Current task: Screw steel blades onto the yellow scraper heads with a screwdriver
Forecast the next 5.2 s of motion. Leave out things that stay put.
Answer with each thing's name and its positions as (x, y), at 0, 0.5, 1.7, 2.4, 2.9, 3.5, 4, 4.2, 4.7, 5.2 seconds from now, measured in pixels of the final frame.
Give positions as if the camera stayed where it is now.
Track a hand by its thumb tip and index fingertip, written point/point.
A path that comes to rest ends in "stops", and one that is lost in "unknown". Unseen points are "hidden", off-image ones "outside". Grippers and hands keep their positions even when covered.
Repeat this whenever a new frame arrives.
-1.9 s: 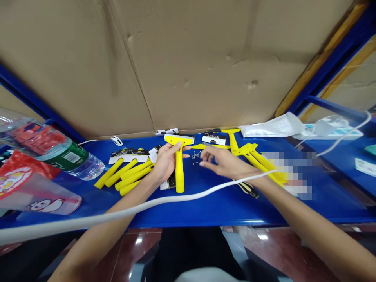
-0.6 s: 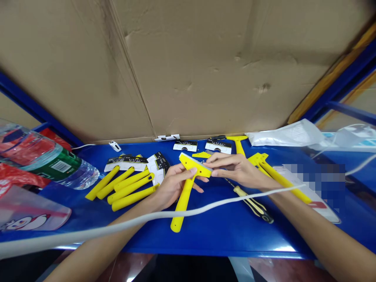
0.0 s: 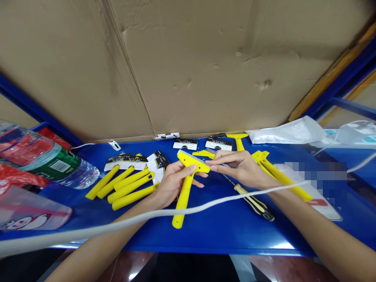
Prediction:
yellow scraper with steel blade: (187, 182) (189, 182) (178, 172) (182, 184) (180, 185) (176, 178) stops
left hand: (200, 166)/(202, 164) (200, 167)/(204, 162) (188, 158)/(185, 164) (194, 169)/(191, 177) (195, 169)/(190, 177) (187, 163)/(182, 170) stops
right hand: (212, 169)/(205, 163) (208, 168)/(205, 166) (197, 175)/(195, 173) (201, 164)/(198, 163) (198, 172)/(196, 174) (204, 159)/(203, 157) (203, 164)/(201, 166) (204, 165)/(203, 165) (203, 164)/(203, 164) (206, 160)/(204, 161)

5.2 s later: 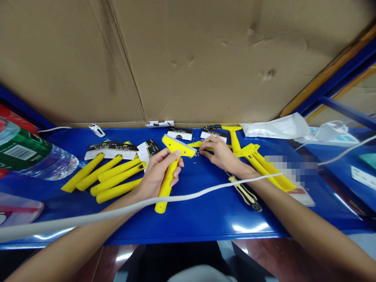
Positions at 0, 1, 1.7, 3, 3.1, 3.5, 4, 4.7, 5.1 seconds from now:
yellow scraper with steel blade: (172, 167) (184, 189) (183, 185) (194, 163) (191, 158) (166, 155) (171, 160) (177, 167) (175, 169)
left hand: (185, 151)/(177, 159) (204, 177)/(197, 187) (199, 171)/(195, 183) (189, 176)/(202, 167) (189, 171)/(197, 160) (176, 148)/(169, 135) (181, 155)/(174, 141) (189, 161)/(181, 149) (187, 160)/(182, 149)
right hand: (201, 151)/(199, 152) (189, 167)/(193, 162) (192, 162)/(189, 152) (197, 150)/(195, 156) (202, 141)/(196, 151) (197, 162)/(195, 161) (199, 153)/(196, 155) (200, 153)/(198, 155) (198, 153)/(200, 154)

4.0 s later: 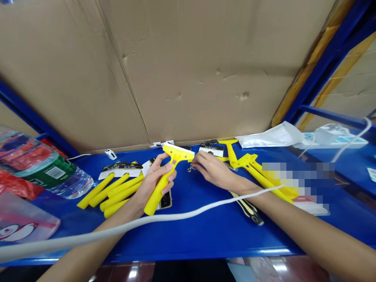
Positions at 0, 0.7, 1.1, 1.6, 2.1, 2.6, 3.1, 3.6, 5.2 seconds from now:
yellow scraper with steel blade: (167, 171) (173, 177) (172, 179) (173, 180) (167, 173) (172, 178) (178, 188) (180, 188) (173, 179)
left hand: (174, 164)/(170, 155) (182, 170)/(177, 162) (181, 170)/(178, 162) (181, 171)/(178, 162) (173, 164)/(170, 155) (178, 169)/(176, 161) (188, 177)/(186, 170) (191, 178)/(188, 172) (180, 168)/(176, 162)
right hand: (195, 165)/(193, 167) (193, 164)/(192, 165) (191, 164)/(193, 165) (189, 168)/(193, 160) (198, 164)/(195, 163) (199, 154)/(197, 156) (189, 168)/(186, 168) (187, 169)/(189, 169) (228, 196)/(239, 188)

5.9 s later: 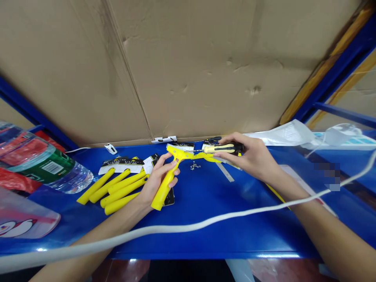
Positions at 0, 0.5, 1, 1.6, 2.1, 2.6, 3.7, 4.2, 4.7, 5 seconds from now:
right hand: (215, 153)/(219, 144) (219, 151)/(221, 145) (216, 155)/(217, 149) (215, 155)/(216, 150) (215, 150)/(220, 144) (221, 146)/(225, 142) (219, 153)/(224, 147) stops

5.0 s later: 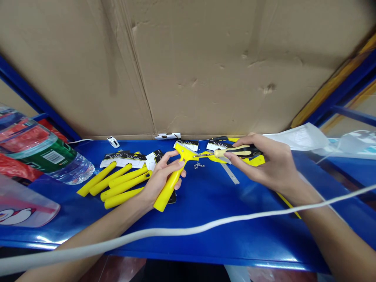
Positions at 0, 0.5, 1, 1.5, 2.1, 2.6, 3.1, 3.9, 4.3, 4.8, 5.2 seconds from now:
right hand: (229, 154)/(235, 149) (226, 156)/(232, 150) (225, 155)/(229, 146) (222, 158)/(225, 146) (220, 159)/(229, 148) (221, 158)/(230, 146) (222, 157)/(237, 140) (219, 161)/(230, 147) (221, 160)/(237, 144) (221, 160)/(233, 146) (221, 160)/(234, 147)

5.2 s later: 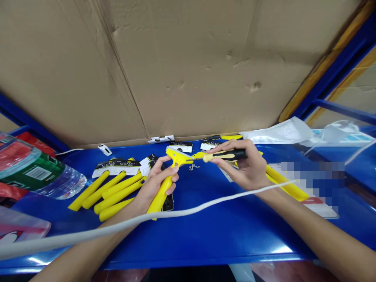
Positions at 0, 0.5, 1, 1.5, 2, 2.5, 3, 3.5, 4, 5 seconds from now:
yellow scraper with steel blade: (169, 178) (170, 180) (169, 179) (171, 181) (170, 180) (171, 178) (173, 181) stops
left hand: (180, 168)/(171, 159) (182, 169)/(173, 161) (182, 169)/(173, 160) (183, 171)/(175, 162) (181, 170)/(173, 161) (181, 169)/(173, 160) (185, 171)/(177, 162) (186, 173)/(178, 164) stops
right hand: (214, 162)/(225, 149) (219, 160)/(229, 140) (212, 167)/(218, 152) (211, 163)/(223, 148) (211, 164)/(220, 148) (212, 159)/(228, 147) (214, 162)/(236, 152) (213, 163)/(236, 153) (214, 160)/(236, 151) (212, 161)/(233, 150)

